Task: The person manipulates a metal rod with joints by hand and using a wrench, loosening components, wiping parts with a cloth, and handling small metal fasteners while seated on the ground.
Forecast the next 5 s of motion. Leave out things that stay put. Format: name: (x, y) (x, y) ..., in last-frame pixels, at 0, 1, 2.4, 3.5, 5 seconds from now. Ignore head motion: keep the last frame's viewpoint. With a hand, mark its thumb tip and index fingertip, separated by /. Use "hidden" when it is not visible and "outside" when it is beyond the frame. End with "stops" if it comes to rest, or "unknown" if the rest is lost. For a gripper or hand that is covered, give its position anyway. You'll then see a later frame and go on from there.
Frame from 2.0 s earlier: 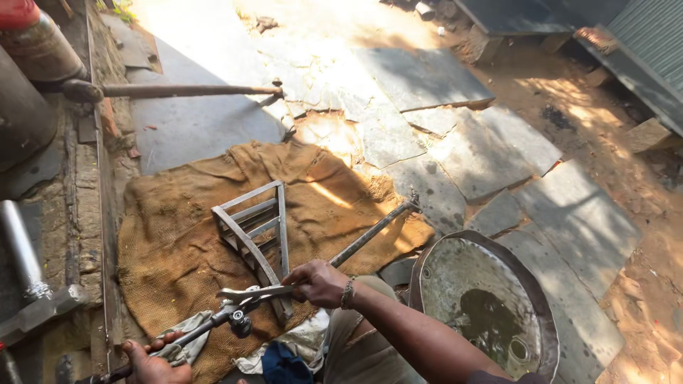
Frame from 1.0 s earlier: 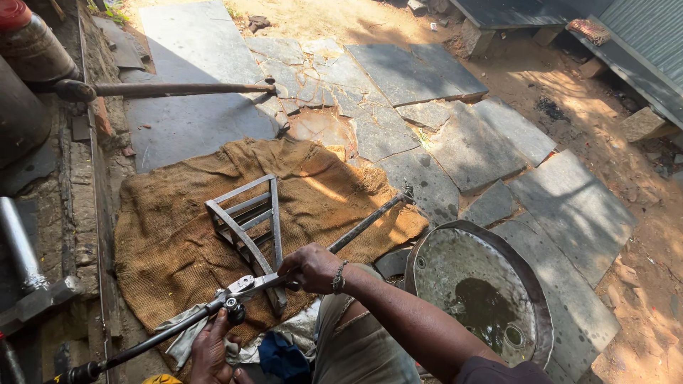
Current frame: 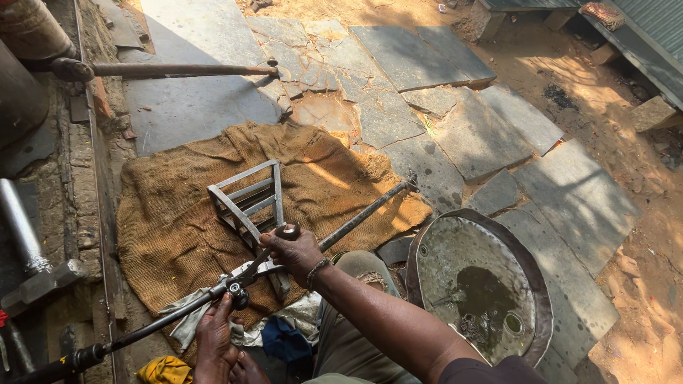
jointed metal rod with black grip: (250, 271) (255, 276) (263, 276) (264, 281) (252, 279)
large double open-ended wrench: (265, 254) (258, 238) (248, 253) (257, 258) (292, 303)
left hand: (228, 296)/(231, 298) (157, 319)/(179, 315) (153, 320)/(175, 324) (210, 303)/(226, 314) (240, 309)/(250, 306)
right hand: (265, 238)/(270, 238) (259, 220)/(258, 227) (248, 218)/(253, 223) (255, 228)/(259, 233) (302, 315)/(294, 315)

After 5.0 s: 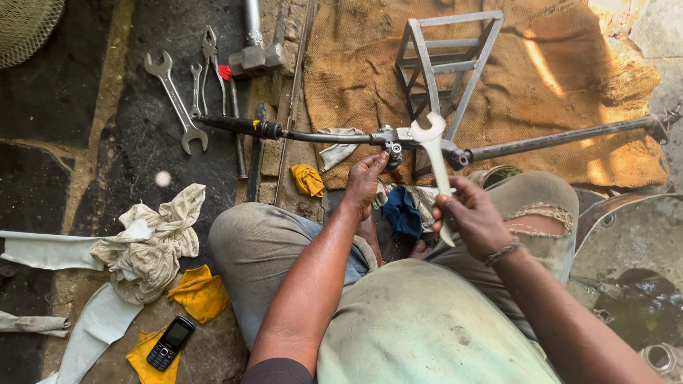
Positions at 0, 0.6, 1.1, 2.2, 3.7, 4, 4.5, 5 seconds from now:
large double open-ended wrench: (440, 176) (441, 174) (417, 168) (439, 159) (433, 175) (452, 181) (452, 245) (577, 197)
left hand: (386, 155)/(394, 158) (386, 159)/(392, 158) (387, 159)/(394, 160) (388, 151)/(386, 158) (405, 161)/(393, 156) (407, 160)/(401, 149) (399, 161)/(391, 152) (402, 158)/(394, 151)
right hand: (443, 193)/(434, 188) (445, 193)/(439, 177) (429, 185)/(420, 164) (444, 183)/(438, 173) (436, 201)/(431, 189) (453, 203)/(446, 193) (491, 232)/(473, 217) (546, 213)/(546, 202)

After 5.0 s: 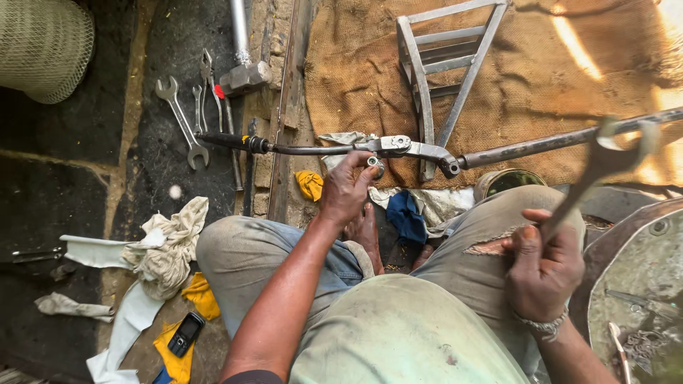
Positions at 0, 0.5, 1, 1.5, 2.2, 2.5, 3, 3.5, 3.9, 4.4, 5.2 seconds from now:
jointed metal rod with black grip: (397, 144) (396, 142) (399, 142) (382, 155) (377, 150) (373, 154) (376, 153) (377, 153) (381, 152) stops
large double open-ended wrench: (566, 208) (569, 196) (542, 196) (557, 201) (414, 213) (409, 217) (393, 225) (381, 211) (374, 214) stops
small metal sleeve nut: (372, 162) (368, 160) hidden hidden hidden (355, 167) (358, 164) (360, 167) (365, 167) stops
left hand: (378, 167)/(370, 160) (377, 165)/(362, 158) (380, 151)/(361, 155) (362, 172)/(357, 161) (358, 174)/(363, 158) (355, 181)/(354, 160) (356, 172)/(352, 161) (366, 179)/(355, 162) (370, 177)/(366, 159) (374, 173)/(364, 162) (376, 175)/(363, 160)
right hand: (528, 226)/(528, 214) (530, 222)/(531, 208) (518, 226)/(515, 211) (510, 230)/(517, 214) (402, 223)/(399, 217) (397, 223)/(397, 220) (385, 236)/(383, 233) (376, 223)/(384, 207) (371, 239)/(375, 225) (365, 243)/(370, 228) (364, 245)/(367, 230)

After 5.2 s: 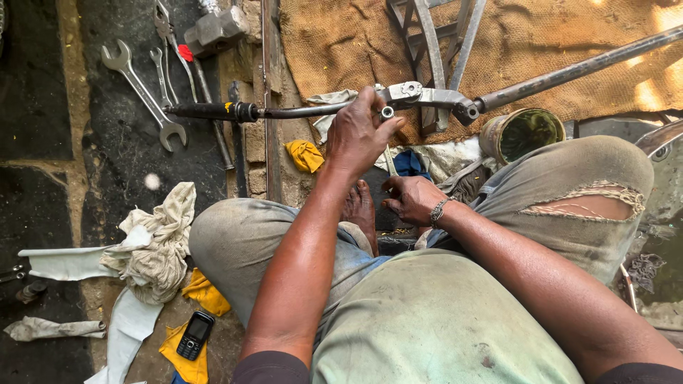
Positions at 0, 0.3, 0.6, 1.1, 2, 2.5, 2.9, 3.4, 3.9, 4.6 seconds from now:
jointed metal rod with black grip: (407, 92) (407, 93) (406, 91) (406, 91) (408, 89) (409, 88) (409, 88) (409, 88) (395, 92) (389, 97)
small grey wiping cloth: hidden hidden hidden hidden hidden (382, 132) (408, 126) (420, 103) (379, 116) hidden
small metal sleeve nut: (387, 112) (387, 112) (387, 111) (388, 110) (390, 110) (370, 96) hidden hidden hidden hidden
left hand: (401, 124)/(384, 108) (401, 120)/(383, 110) (398, 117)/(386, 109) (402, 119)/(383, 106) (403, 119)/(391, 101) (355, 74)/(371, 85) (386, 96)/(395, 98) (382, 105)/(385, 99) (290, 80)/(288, 77) (286, 76)/(288, 73)
right hand: (386, 203)/(386, 188) (384, 204)/(386, 188) (385, 205)/(387, 188) (387, 205)/(388, 188) (389, 206)/(391, 189) (393, 164)/(387, 151) (413, 136)/(414, 128) (419, 103)/(421, 97) (379, 133)/(369, 110) (370, 115)/(387, 118)

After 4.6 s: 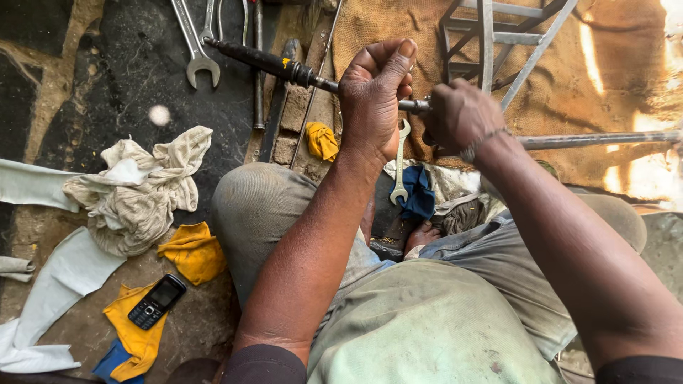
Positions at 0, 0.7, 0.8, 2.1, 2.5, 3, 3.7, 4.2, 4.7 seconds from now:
jointed metal rod with black grip: (448, 110) (451, 108) (452, 107) (462, 105) (462, 105) (461, 107) (459, 109) (457, 108) (464, 107)
small grey wiping cloth: hidden hidden hidden (451, 132) (461, 121) hidden hidden hidden (513, 148)
left hand: (409, 48)/(404, 48) (410, 48)/(405, 47) (411, 49)/(405, 49) (421, 58)/(417, 52) (422, 57)/(417, 50) (423, 56)/(419, 50) (422, 58)/(419, 53) (423, 56)/(419, 53) (430, 64)/(432, 72)
right hand: (426, 119)/(439, 127) (427, 113)/(443, 122) (430, 118)/(440, 123) (440, 143)/(438, 152) (443, 130)/(457, 127) (432, 126)/(434, 125) (433, 118)/(443, 126) (431, 114)/(448, 123) (505, 145)/(507, 139)

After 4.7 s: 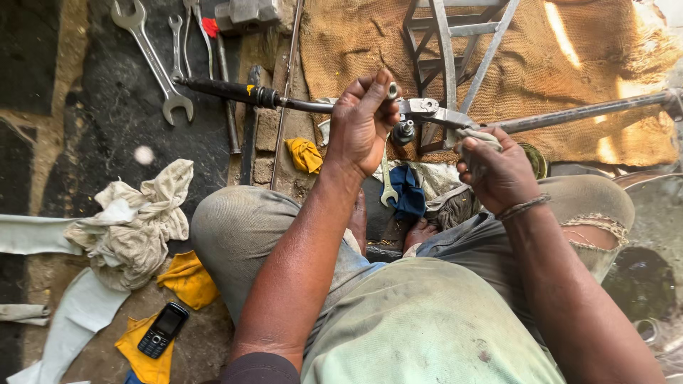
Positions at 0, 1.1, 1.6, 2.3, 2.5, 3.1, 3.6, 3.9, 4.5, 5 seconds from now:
small grey wiping cloth: (478, 144) (495, 130) (511, 182) (444, 193) (429, 189) (429, 214) (442, 194) (445, 193) (450, 195) (448, 203)
small metal sleeve nut: (392, 91) hidden (425, 137) (428, 150) (427, 154) (440, 150) (452, 146) (451, 148) (454, 151) (457, 153)
left hand: (380, 77)/(385, 84) (420, 125)/(415, 129) (420, 113)/(419, 128) (432, 130)/(423, 143) (433, 131)/(420, 142) (452, 156)/(450, 148) (453, 150)/(462, 126) (457, 156)/(451, 140) (444, 142)/(438, 148) (454, 156)/(465, 133)
right hand: (470, 142)/(472, 136) (588, 146)/(583, 138) (507, 162)/(500, 159) (438, 154)/(441, 149) (436, 156)/(437, 149) (450, 154)/(449, 153) (461, 155)/(459, 150) (468, 157)/(463, 150) (448, 165)/(450, 148) (462, 159)/(455, 160)

